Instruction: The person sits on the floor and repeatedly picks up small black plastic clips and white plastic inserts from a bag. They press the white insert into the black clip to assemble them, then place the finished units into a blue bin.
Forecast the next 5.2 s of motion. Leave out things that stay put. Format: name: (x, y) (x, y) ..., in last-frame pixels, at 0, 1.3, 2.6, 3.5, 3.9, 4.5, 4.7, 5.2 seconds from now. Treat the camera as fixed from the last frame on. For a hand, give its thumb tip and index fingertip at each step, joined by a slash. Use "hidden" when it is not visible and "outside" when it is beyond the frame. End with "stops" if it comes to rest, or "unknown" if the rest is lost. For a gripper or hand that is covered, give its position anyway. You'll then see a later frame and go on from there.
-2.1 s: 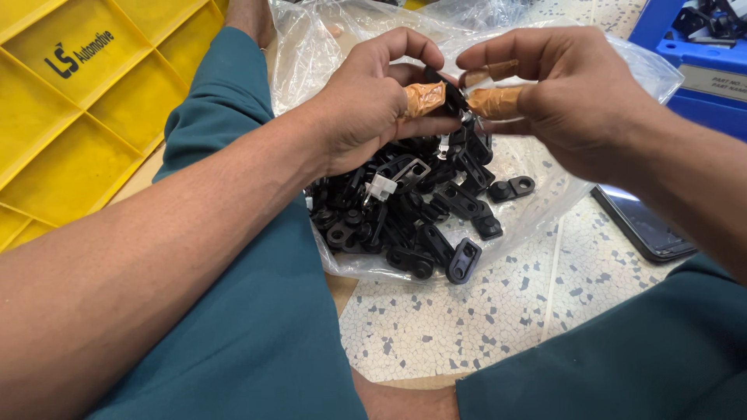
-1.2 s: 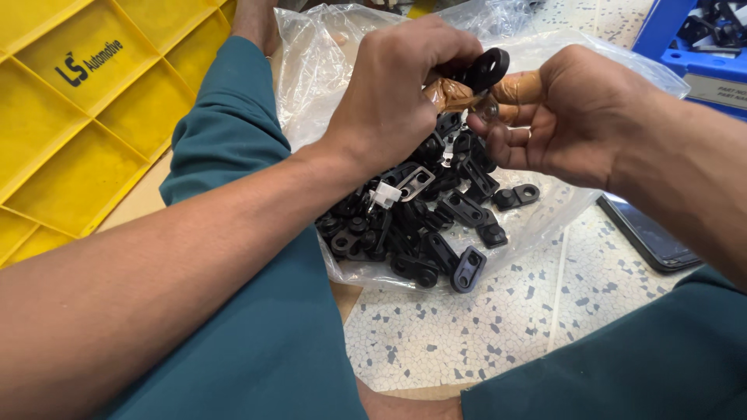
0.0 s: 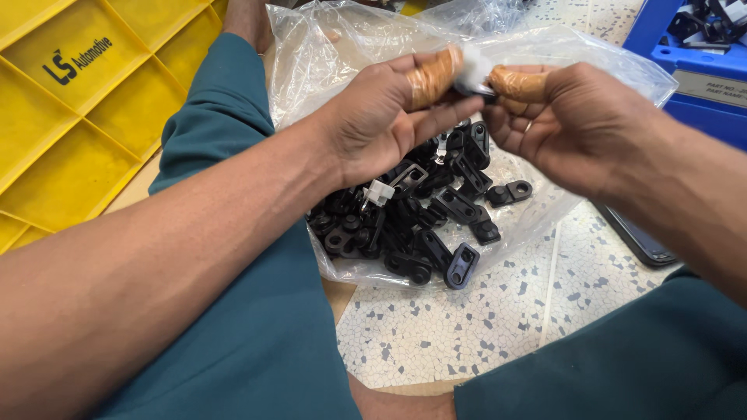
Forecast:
black plastic clip: (472, 90) (502, 115) (507, 81) (513, 97) hidden hidden hidden hidden
white plastic insert with metal tab: (473, 68) (508, 95) (470, 54) (494, 57) hidden hidden hidden hidden
white plastic insert with metal tab: hidden hidden hidden hidden (322, 164) (395, 110) (411, 110) (437, 108)
left hand: (454, 73)/(472, 61) (494, 75)/(506, 88) (487, 71)/(505, 66) (513, 86)/(516, 89) (329, 140)/(341, 126) (391, 94)/(404, 86) (410, 100)/(423, 100) (444, 108)/(461, 121)
right hand: (506, 73)/(486, 72) (516, 31)/(486, 56) (516, 44)/(501, 57) (530, 43)/(500, 44) outside (434, 238)/(423, 193) (444, 194)/(445, 159) (469, 111)/(473, 111)

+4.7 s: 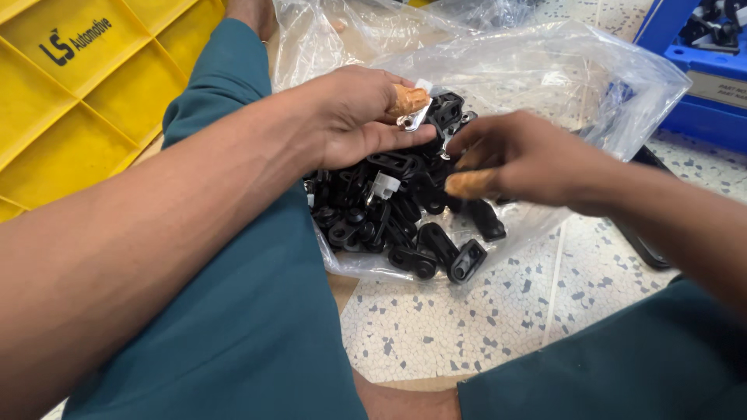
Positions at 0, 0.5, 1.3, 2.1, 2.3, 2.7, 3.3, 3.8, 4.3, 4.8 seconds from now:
white plastic insert with metal tab: (417, 104) (443, 103) (490, 102) (475, 104) (488, 79) (499, 66) (491, 70) (477, 53) (481, 91) (491, 69)
black plastic clip: hidden (454, 132) (480, 127) (444, 109) (451, 70) (472, 56) (475, 92) (465, 92) (475, 115) (486, 95)
left hand: (416, 94)/(429, 95) (450, 103)/(467, 116) (469, 117)/(469, 114) (440, 93)/(443, 107) (449, 89)/(460, 81) (462, 84)/(474, 64) (466, 81)/(478, 95) (449, 83)/(463, 56) (468, 89)/(480, 93) (472, 63)/(489, 66)
right hand: (448, 190)/(449, 155) (476, 107)/(479, 107) (505, 79)/(488, 95) (473, 123)/(466, 87) (483, 101)/(488, 72) (509, 79)/(496, 67) (496, 84)/(501, 67) (498, 85)/(491, 77) (511, 44)/(496, 42) (507, 61)/(491, 53)

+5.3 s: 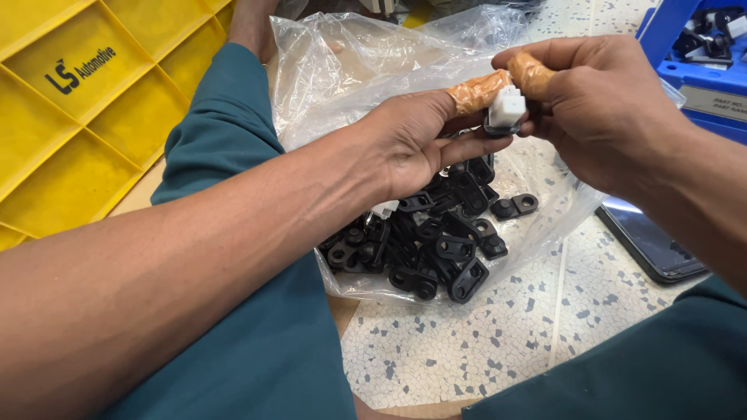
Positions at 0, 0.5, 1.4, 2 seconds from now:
white plastic insert with metal tab: (507, 106) (474, 107) (474, 79) (465, 80)
black plastic clip: (501, 127) (471, 121) (505, 108) (499, 104)
left hand: (483, 87)/(501, 96) (469, 77)/(477, 103) (483, 102)/(500, 108) (487, 101)/(496, 102)
right hand: (515, 61)/(492, 66) (503, 78)/(488, 85) (507, 71)/(493, 74) (516, 58)/(499, 80)

